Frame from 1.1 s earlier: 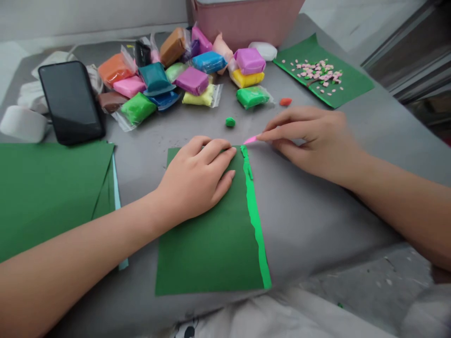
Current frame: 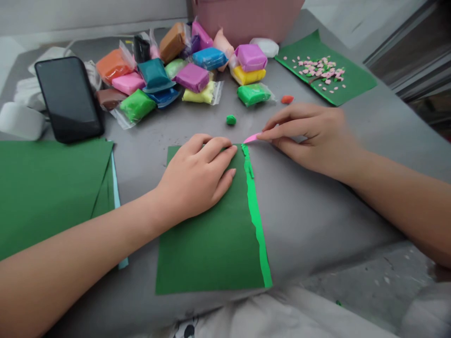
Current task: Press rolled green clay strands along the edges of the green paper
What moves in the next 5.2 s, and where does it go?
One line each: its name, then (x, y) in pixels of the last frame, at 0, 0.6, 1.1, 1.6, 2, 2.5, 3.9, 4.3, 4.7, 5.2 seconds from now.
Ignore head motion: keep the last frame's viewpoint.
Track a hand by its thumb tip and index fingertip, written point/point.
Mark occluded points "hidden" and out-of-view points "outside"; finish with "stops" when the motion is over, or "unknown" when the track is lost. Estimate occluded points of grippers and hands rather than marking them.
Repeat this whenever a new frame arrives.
green paper sheet with clay border: (211, 219) (211, 219) (211, 218) (210, 218) (210, 219) (211, 218) (211, 219) (210, 219) (214, 220) (223, 223)
pink clay sculpting knife: (257, 136) (258, 136) (254, 140) (253, 141) (251, 141) (253, 139) (274, 151) (274, 155) (255, 142) (247, 143)
left hand: (230, 167)/(236, 149) (230, 167)/(236, 149) (230, 167)/(236, 150) (230, 166)/(235, 149) (231, 167)/(233, 149) (230, 166)/(237, 149) (229, 167)/(238, 149) (230, 167)/(238, 150) (232, 170)/(236, 149) (235, 176)/(234, 149)
right hand: (267, 135)/(250, 146) (268, 134)/(250, 144) (267, 137)/(248, 148) (268, 133)/(249, 142) (263, 138)/(248, 143) (267, 139)/(250, 139) (257, 157)/(260, 166) (264, 161)/(257, 167) (266, 144)/(254, 148) (255, 139)/(247, 144)

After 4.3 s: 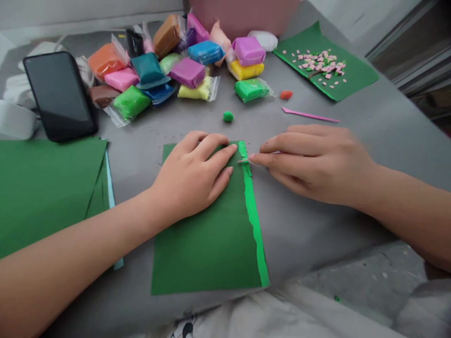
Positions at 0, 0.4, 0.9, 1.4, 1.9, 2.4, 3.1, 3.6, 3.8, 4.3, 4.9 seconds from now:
green paper sheet with clay border: (207, 218) (211, 220) (220, 222) (220, 222) (220, 221) (219, 221) (219, 221) (219, 221) (224, 221) stops
pink clay sculpting knife: (271, 153) (252, 139) (245, 140) (245, 142) (246, 147) (249, 151) (251, 156) (261, 153) (264, 151) (257, 161) (257, 169)
left hand: (227, 166)/(235, 148) (229, 169)/(233, 147) (231, 174)/(232, 147) (231, 175)/(231, 147) (232, 175)/(231, 146) (233, 175)/(232, 147) (232, 175)/(232, 147) (233, 176)/(231, 147) (229, 175)/(224, 145) stops
right hand: (261, 159)/(254, 166) (263, 141)/(252, 145) (252, 137)/(244, 141) (255, 142)/(243, 145) (258, 144)/(243, 149) (259, 147)/(246, 153) (260, 151)/(252, 157) (277, 144)/(260, 154) (274, 149)/(264, 153) (267, 163)/(265, 170) (263, 175)/(263, 182)

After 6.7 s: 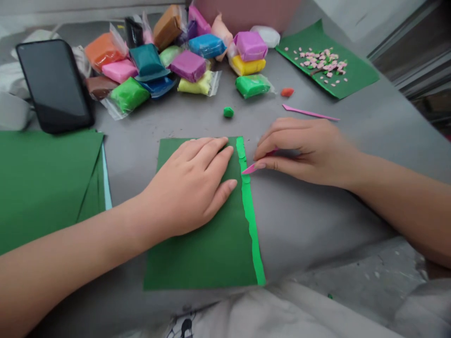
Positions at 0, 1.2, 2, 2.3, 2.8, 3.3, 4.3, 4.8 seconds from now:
green paper sheet with clay border: (204, 212) (203, 212) (202, 211) (204, 213) (204, 210) (202, 198) stops
pink clay sculpting knife: (268, 156) (264, 141) (288, 111) (276, 146) (250, 147) (244, 138) (243, 158) (247, 164)
left hand: (231, 180)/(231, 150) (235, 192)/(230, 147) (236, 192)/(230, 146) (236, 193)/(231, 146) (232, 178)/(215, 137) (222, 159)/(208, 124) (225, 165)/(220, 133) (226, 165)/(222, 133)
right hand: (251, 166)/(254, 169) (242, 149)/(251, 152) (256, 116)/(256, 125) (252, 154)/(257, 161) (257, 144)/(246, 150) (251, 138)/(239, 142) (257, 156)/(243, 160) (258, 165)/(249, 171)

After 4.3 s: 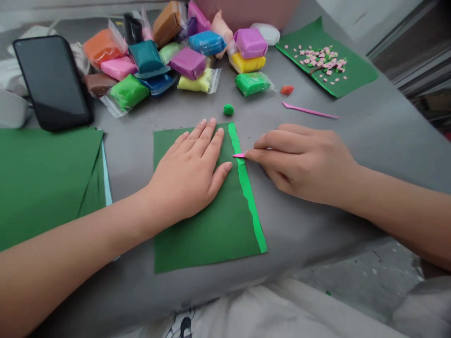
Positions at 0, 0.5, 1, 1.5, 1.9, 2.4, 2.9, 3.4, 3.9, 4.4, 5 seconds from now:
green paper sheet with clay border: (203, 194) (202, 195) (202, 194) (203, 195) (203, 195) (202, 194) (185, 196) (177, 186) (179, 184) (184, 183) (193, 168)
pink clay sculpting knife: (244, 156) (247, 162) (248, 168) (250, 174) (258, 169) (261, 157) (262, 154) (259, 145) (258, 173) (269, 159) (257, 161)
left hand: (225, 163)/(220, 131) (227, 163)/(222, 131) (226, 163)/(222, 131) (226, 163)/(221, 130) (226, 164)/(221, 131) (226, 168)/(224, 134) (216, 177)/(216, 141) (212, 180)/(232, 142) (212, 170)/(219, 134) (222, 173)/(223, 136) (221, 162)/(241, 153)
right hand: (258, 153)/(244, 158) (258, 162)/(249, 169) (260, 170)/(258, 177) (262, 175)/(264, 185) (274, 164)/(260, 176) (270, 143)/(259, 158) (271, 141)/(260, 153) (260, 139)/(252, 147) (256, 164)/(250, 175) (261, 157)/(257, 161) (268, 154)/(251, 166)

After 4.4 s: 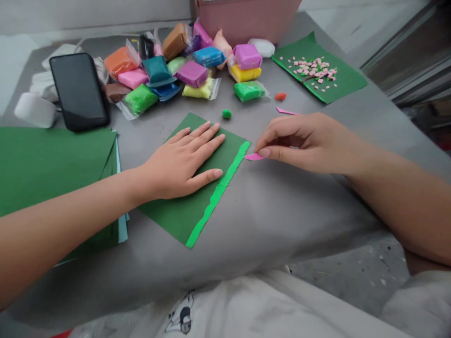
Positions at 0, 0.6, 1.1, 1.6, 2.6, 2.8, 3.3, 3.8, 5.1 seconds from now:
green paper sheet with clay border: (187, 178) (194, 164) (196, 165) (196, 164) (198, 164) (197, 164) (195, 171) (194, 178) (194, 179)
pink clay sculpting knife: (259, 156) (250, 158) (247, 163) (273, 134) (293, 125) stops
left hand: (220, 170)/(223, 137) (220, 159)/(238, 152) (220, 167)/(236, 167) (219, 167)/(230, 146) (218, 168)/(230, 143) (218, 168)/(230, 143) (214, 171)/(213, 140) (219, 170)/(210, 141) (222, 171)/(212, 138)
right hand: (254, 154)/(252, 158) (260, 152)/(246, 163) (257, 158)/(244, 170) (276, 134)/(259, 139) (256, 170)/(234, 170) (257, 172)/(234, 170) (259, 177)/(233, 161) (246, 179)/(230, 158) (248, 196)/(225, 171)

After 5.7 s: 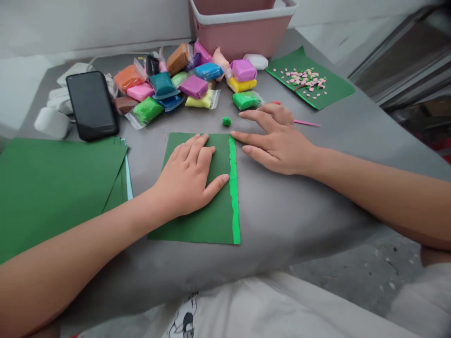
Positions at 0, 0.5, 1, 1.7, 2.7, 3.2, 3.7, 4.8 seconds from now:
left hand: (224, 175)/(211, 152) (224, 175)/(211, 151) (224, 175)/(211, 151) (223, 176)/(219, 148) stops
right hand: (243, 148)/(228, 134) (245, 146)/(226, 130) (245, 152)/(226, 139) (247, 158)/(227, 147) (249, 174)/(228, 162) (247, 170)/(226, 156) (244, 167)/(227, 152) (250, 174)/(227, 161)

